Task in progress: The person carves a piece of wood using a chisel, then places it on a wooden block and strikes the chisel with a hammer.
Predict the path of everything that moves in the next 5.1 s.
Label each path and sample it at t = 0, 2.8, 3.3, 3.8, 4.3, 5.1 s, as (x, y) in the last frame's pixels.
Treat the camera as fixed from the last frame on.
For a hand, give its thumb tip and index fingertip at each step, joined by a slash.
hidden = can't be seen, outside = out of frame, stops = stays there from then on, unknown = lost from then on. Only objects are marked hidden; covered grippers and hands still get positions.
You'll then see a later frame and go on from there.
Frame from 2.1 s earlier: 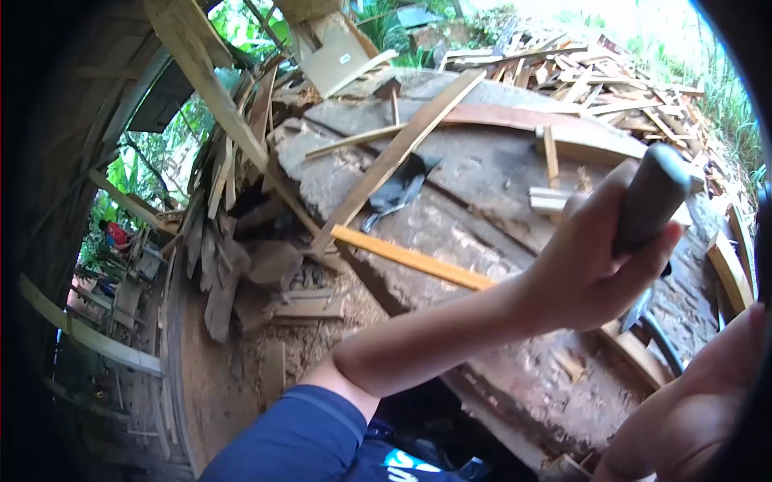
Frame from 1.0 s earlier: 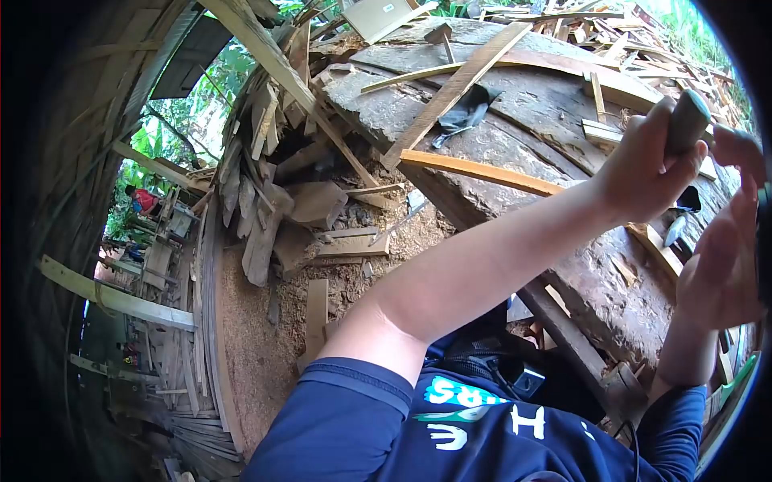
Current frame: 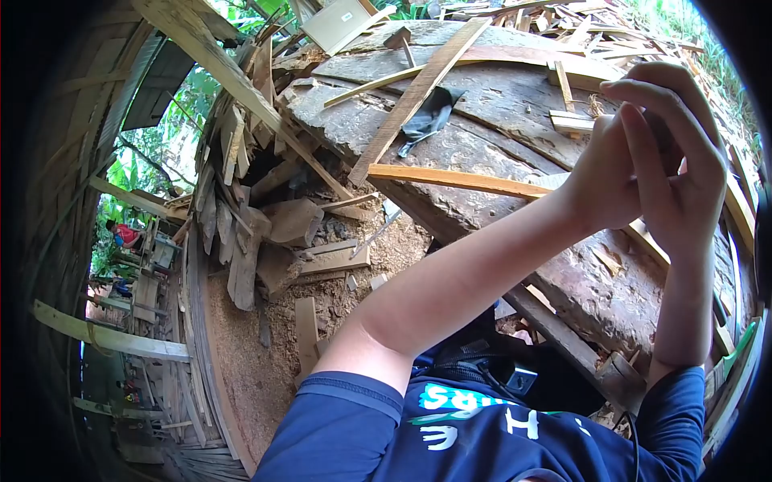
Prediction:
wooden-handled chisel: (651, 142) hidden hidden hidden (626, 135) (709, 214)
long orange wood strip: (543, 193) hidden hidden hidden (628, 196) (668, 242)

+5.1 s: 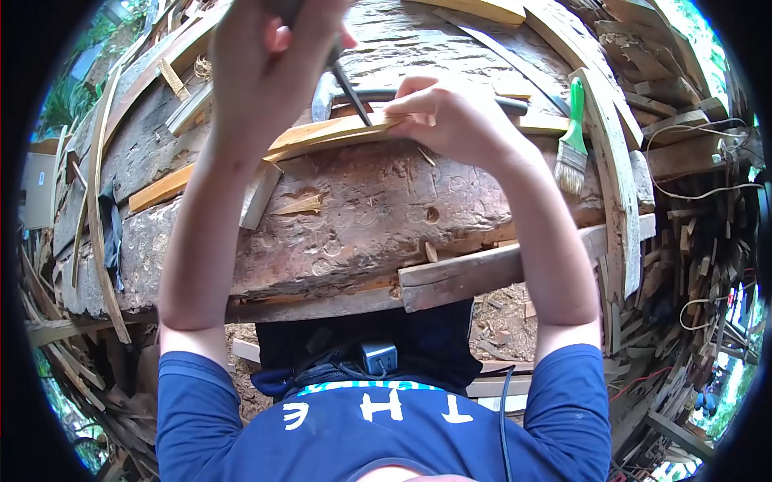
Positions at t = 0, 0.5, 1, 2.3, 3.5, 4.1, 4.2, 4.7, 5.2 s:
wooden-handled chisel: (323, 51) (389, 60) (331, 43) (299, 65) (281, 124) (275, 125) (265, 125) (234, 216) (295, 249)
long orange wood strip: (323, 133) (353, 124) (370, 108) (329, 121) (316, 138) (308, 140) (301, 141) (319, 125) (312, 148)
square grey wooden block: (258, 193) (258, 193) (258, 193) (258, 193) (258, 193) (258, 193) (258, 193) (238, 187) (311, 200)
left hand: outside/(336, 6) outside/(385, 6) outside (324, 88)/(309, 68) (280, 142)/(279, 122) (276, 148)/(267, 118) (271, 151)/(257, 124) (261, 219)/(217, 216) (301, 244)/(285, 240)
right hand: (402, 129)/(397, 119) (429, 118)/(423, 108) (521, 115)/(517, 106) (369, 127)/(358, 113) (368, 139)/(349, 120) (362, 147)/(339, 120) (360, 148)/(337, 120) (360, 135)/(344, 107) (360, 149)/(343, 128)

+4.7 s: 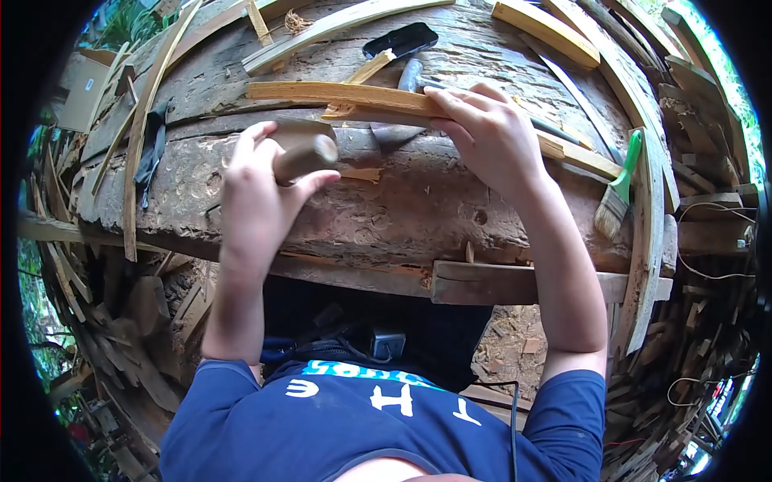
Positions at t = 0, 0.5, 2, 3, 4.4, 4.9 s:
wooden-handled chisel: (296, 163) (351, 208) (578, 37) (565, 72) (570, 91) (569, 92)
long orange wood strip: (404, 104) (392, 122) (474, 129) stops
square grey wooden block: (304, 139) (377, 170) (406, 180) stops
black-handled hammer: (525, 120) (525, 120) (525, 120) (555, 111) stops
left hand: (321, 173)/(278, 158) (356, 207)/(346, 196) unknown
right hand: (438, 124)/(432, 95) (435, 137)/(426, 113) (523, 108)/(523, 97) (510, 119)/(514, 103) (507, 121)/(509, 105) unknown

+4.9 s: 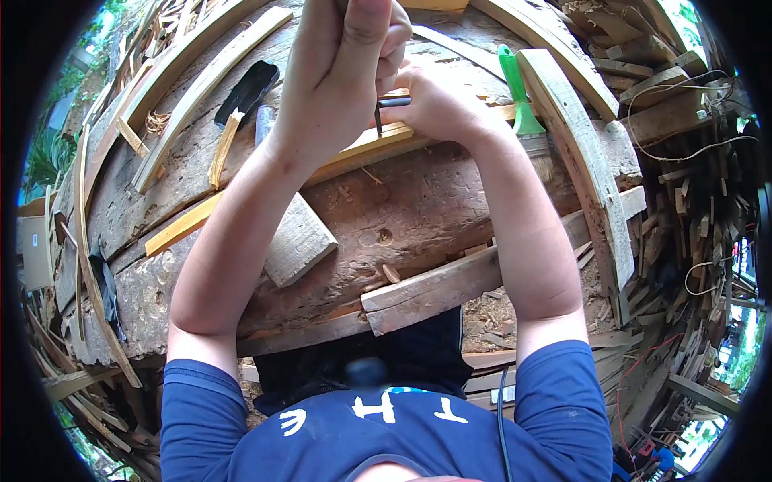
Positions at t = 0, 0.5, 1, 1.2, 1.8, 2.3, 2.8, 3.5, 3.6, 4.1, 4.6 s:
wooden-handled chisel: (374, 78) outside (343, 54) (338, 54) (309, 48) (445, 132) (350, 60) (263, 15) (254, 12) outside (401, 3)
black-handled hammer: (379, 104) (365, 106) (365, 56) (365, 36) outside (422, 12) outside outside outside hidden hidden
left hand: outside/(391, 6) outside/(373, 40) outside/(352, 9) outside/(351, 7) (303, 1)/(323, 14) (455, 22)/(429, 66) (534, 59)/(503, 71) (374, 10)/(383, 20) (287, 17)/(313, 23) (386, 2)/(391, 18) (417, 26)/(411, 13)

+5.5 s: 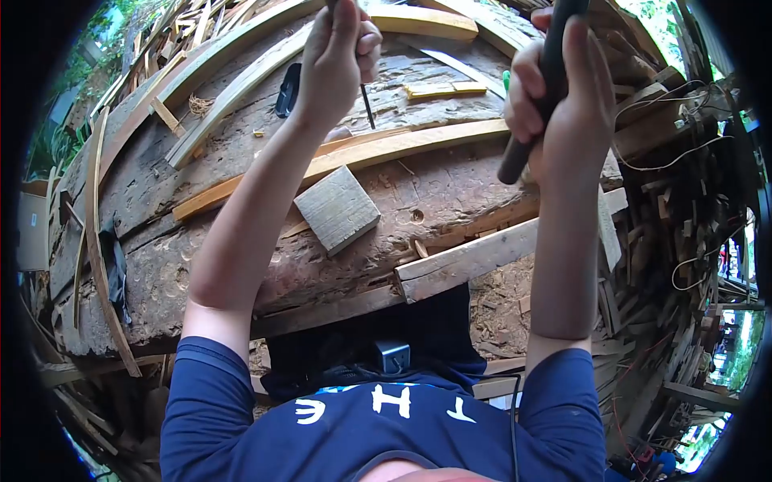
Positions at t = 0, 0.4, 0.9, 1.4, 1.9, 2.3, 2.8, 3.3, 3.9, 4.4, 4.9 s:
wooden-handled chisel: (350, 48) (385, 49) (396, 57) (400, 57) (402, 39) (411, 44) (419, 60) (420, 50) (419, 57) (390, 49) (359, 41)
black-handled hammer: (557, 54) (546, 41) (527, 59) (517, 63) (531, 47) (571, 45) outside outside hidden hidden hidden
left hand: (342, 3)/(367, 21) (392, 31)/(401, 56) (411, 44)/(411, 60) (416, 47)/(416, 61) (422, 50)/(414, 66) (430, 57)/(416, 78) (444, 78)/(426, 59) (432, 75)/(427, 60) (432, 69)/(422, 70) (401, 34)/(401, 53) (360, 18)/(375, 28)
right hand: (587, 22)/(534, 22) outside outside outside outside outside outside (551, 8)/outside (591, 20)/(583, 4) (570, 39)/(563, 22) (564, 36)/(556, 17)

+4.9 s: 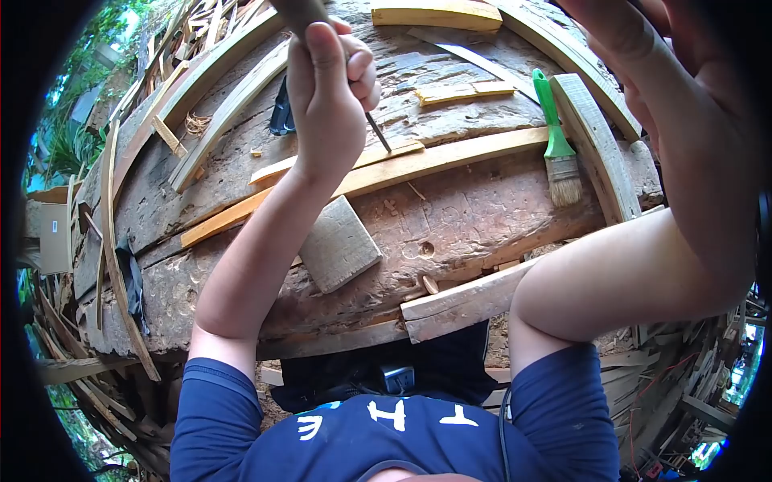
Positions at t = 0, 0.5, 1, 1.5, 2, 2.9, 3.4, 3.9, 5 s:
wooden-handled chisel: (328, 54) (348, 53) (352, 54) (359, 56) (360, 58) (390, 57) (396, 59) (397, 63) (323, 46)
left hand: (317, 27)/(352, 32) (348, 36)/(380, 41) (348, 40)/(382, 44) (367, 49)/(393, 51) (366, 49)/(393, 52) (401, 71)/(407, 88) (407, 72)/(410, 78) (412, 75)/(412, 99) (315, 32)/(347, 39)
right hand: (619, 38)/(602, 4) (593, 45)/(580, 10) (587, 48)/(576, 10) (589, 48)/(574, 5) (583, 44)/(570, 0) unknown

